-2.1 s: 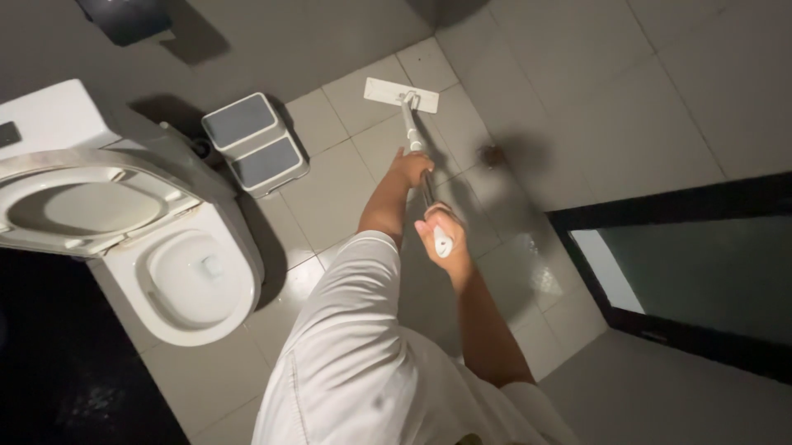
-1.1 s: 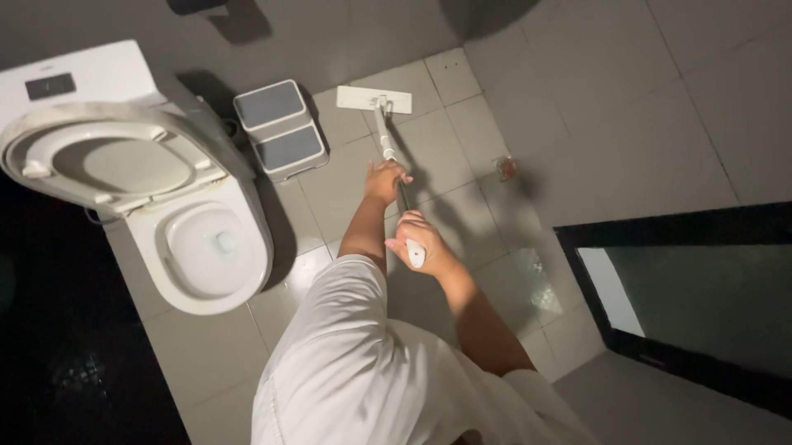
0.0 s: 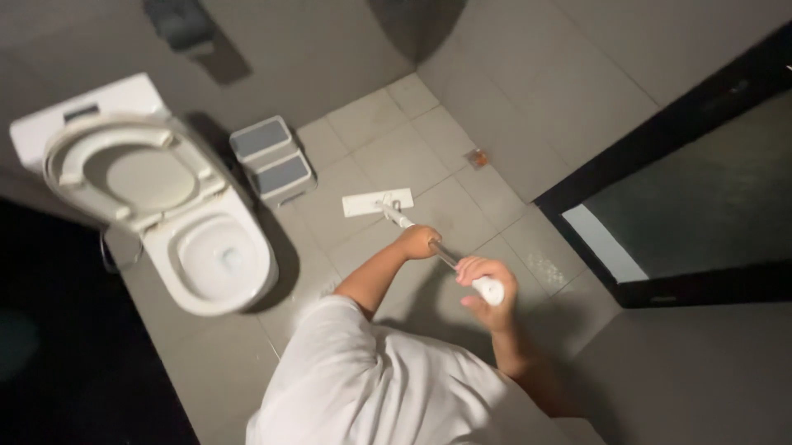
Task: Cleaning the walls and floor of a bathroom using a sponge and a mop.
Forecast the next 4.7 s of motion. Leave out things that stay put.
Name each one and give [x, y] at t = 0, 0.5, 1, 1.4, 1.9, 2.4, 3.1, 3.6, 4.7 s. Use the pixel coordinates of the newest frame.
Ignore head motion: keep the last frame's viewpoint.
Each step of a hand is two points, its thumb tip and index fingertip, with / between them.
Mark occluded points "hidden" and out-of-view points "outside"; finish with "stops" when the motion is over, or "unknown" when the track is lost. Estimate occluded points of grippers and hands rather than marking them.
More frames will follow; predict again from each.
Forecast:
white flat mop with metal handle: [405, 222] [362, 216] [362, 327] [339, 415] [320, 387] [358, 349] outside outside outside
left hand: [442, 250]/[437, 248] [399, 247]/[394, 245] [389, 368]/[386, 363] outside [335, 418]/[327, 409] [353, 369]/[368, 360] outside outside outside
right hand: [454, 298]/[467, 285] [374, 258]/[376, 272] outside outside outside [259, 442]/[257, 442] outside outside outside

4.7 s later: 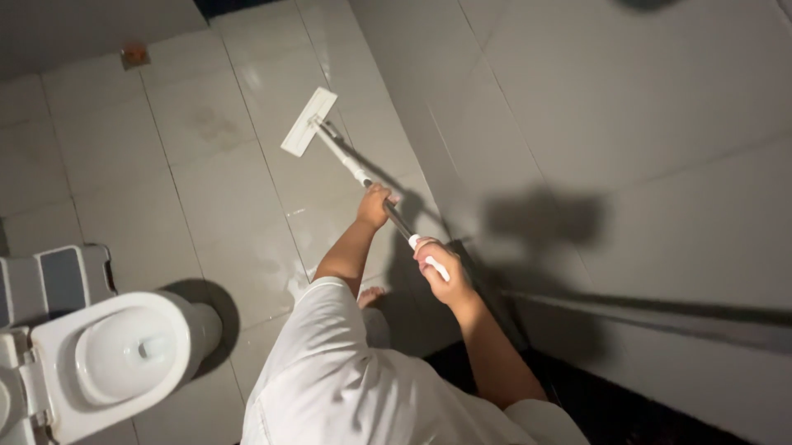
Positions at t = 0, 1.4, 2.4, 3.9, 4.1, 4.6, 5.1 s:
white flat mop with metal handle: [361, 177] [312, 406] outside outside outside outside outside
left hand: [398, 198]/[391, 197] [385, 379]/[378, 379] outside/[318, 436] outside outside outside outside
right hand: [427, 265]/[421, 261] outside outside outside outside outside outside

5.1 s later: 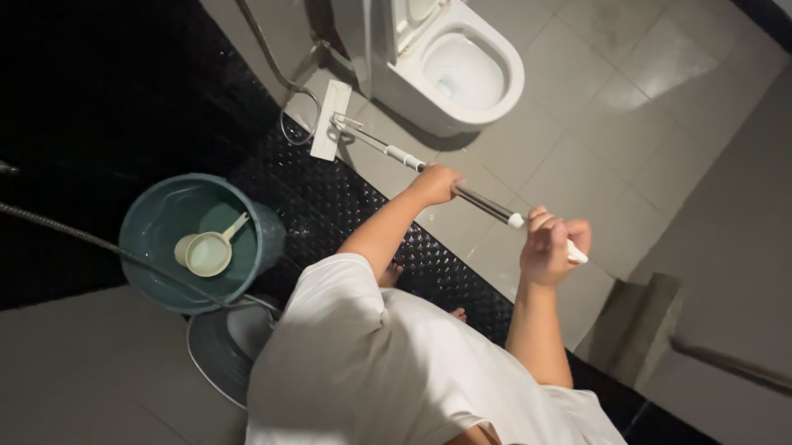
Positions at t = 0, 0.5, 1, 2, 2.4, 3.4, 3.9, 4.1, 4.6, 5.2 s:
white flat mop with metal handle: [410, 161] [382, 152] [378, 208] [373, 146] [360, 184] [484, 243] [594, 359] [599, 388] [611, 234] [570, 158]
left hand: [457, 187]/[459, 183] [429, 172]/[429, 170] [433, 233]/[432, 232] [415, 165]/[412, 165] [408, 201]/[408, 200] [510, 261]/[506, 262] [620, 406]/[622, 403] outside [590, 277]/[592, 272] [543, 192]/[546, 189]
right hand: [561, 224]/[561, 233] [506, 212]/[509, 218] [556, 299]/[551, 296] [472, 212]/[481, 218] [487, 242]/[490, 246] [637, 364]/[630, 373] outside outside [694, 425]/[687, 424] [575, 249]/[574, 250]

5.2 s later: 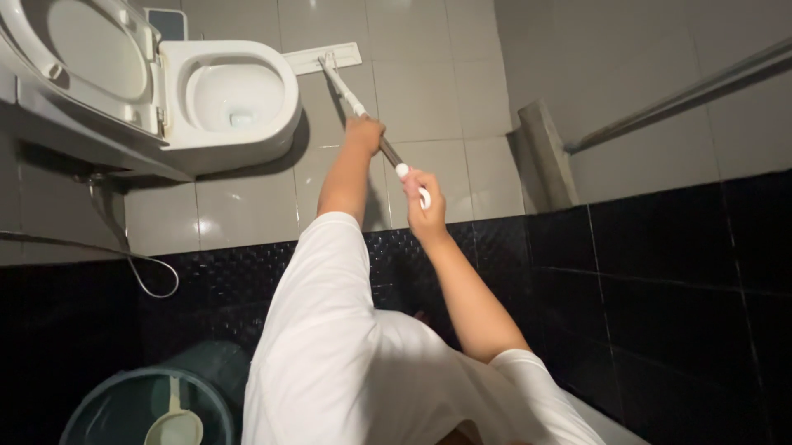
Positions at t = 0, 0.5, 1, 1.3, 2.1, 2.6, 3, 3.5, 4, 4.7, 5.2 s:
white flat mop with metal handle: [358, 109] [405, 190] [483, 315] [506, 338] [504, 96] [518, 92] [573, 177] [615, 296] [581, 272] [425, 174] [358, 168]
left hand: [379, 142]/[379, 138] [451, 225]/[436, 219] [528, 335]/[522, 332] [548, 362]/[544, 358] [508, 140]/[507, 136] [513, 140]/[512, 137] [576, 218]/[572, 214] [634, 338]/[629, 337] [637, 310]/[632, 306] [493, 165]/[485, 164] [410, 131]/[400, 140]
right hand: [409, 185]/[411, 186] [531, 293]/[516, 298] outside outside [617, 182]/[591, 188] [622, 154]/[597, 167] [774, 266]/[731, 278] outside outside [694, 107]/[668, 136] [539, 59]/[536, 71]

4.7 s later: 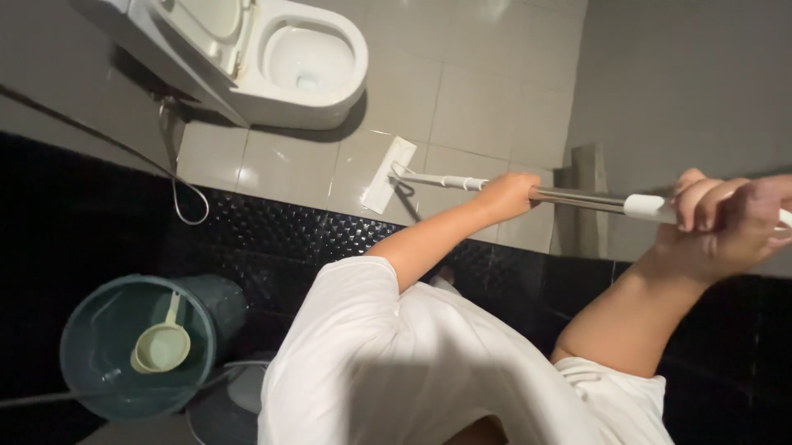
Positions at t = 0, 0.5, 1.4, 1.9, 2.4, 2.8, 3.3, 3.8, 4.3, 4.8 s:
white flat mop with metal handle: [470, 184] [409, 160] [347, 137] [346, 157] [358, 202] [447, 169] [506, 240] [555, 276] [643, 204] [620, 256]
left hand: [539, 195]/[532, 193] [467, 140]/[455, 147] [385, 110]/[377, 126] [378, 102]/[373, 115] [354, 163]/[351, 161] [412, 128]/[413, 136] [467, 204]/[463, 207] [501, 238]/[505, 242] [551, 164]/[553, 167] [557, 232]/[554, 231]
right hand: [769, 193]/[732, 215] [620, 103]/[612, 115] [475, 86]/[473, 94] outside/[459, 6] [425, 87]/[424, 89] [509, 3]/[503, 14] [561, 134]/[559, 132] [608, 190]/[604, 183] [714, 62]/[697, 65] [655, 165]/[652, 161]

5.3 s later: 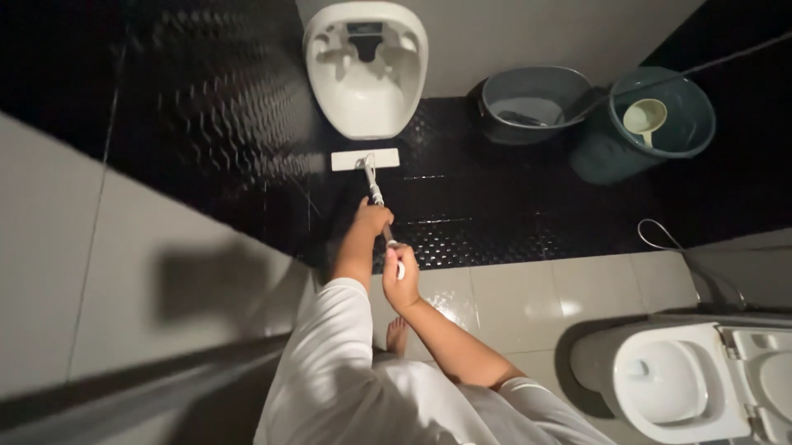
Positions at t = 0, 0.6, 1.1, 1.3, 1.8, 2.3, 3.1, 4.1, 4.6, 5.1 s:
white flat mop with metal handle: [376, 195] [370, 250] [402, 351] [444, 354] [460, 248] [469, 133] [506, 154] [579, 211] [596, 172] [670, 247]
left hand: [385, 223]/[387, 225] [397, 276]/[391, 276] [442, 368]/[429, 366] [480, 376]/[471, 375] [477, 284]/[472, 284] [471, 176]/[478, 167] [513, 196]/[509, 194] [577, 254]/[573, 251] [594, 224]/[584, 217] [669, 301]/[658, 293]
right hand: [389, 252]/[391, 257] [396, 316]/[396, 324] outside outside [487, 332]/[484, 339] [484, 177]/[485, 180] [537, 200]/[532, 206] [605, 277]/[598, 282] [638, 227]/[628, 233] [747, 308]/[732, 317]

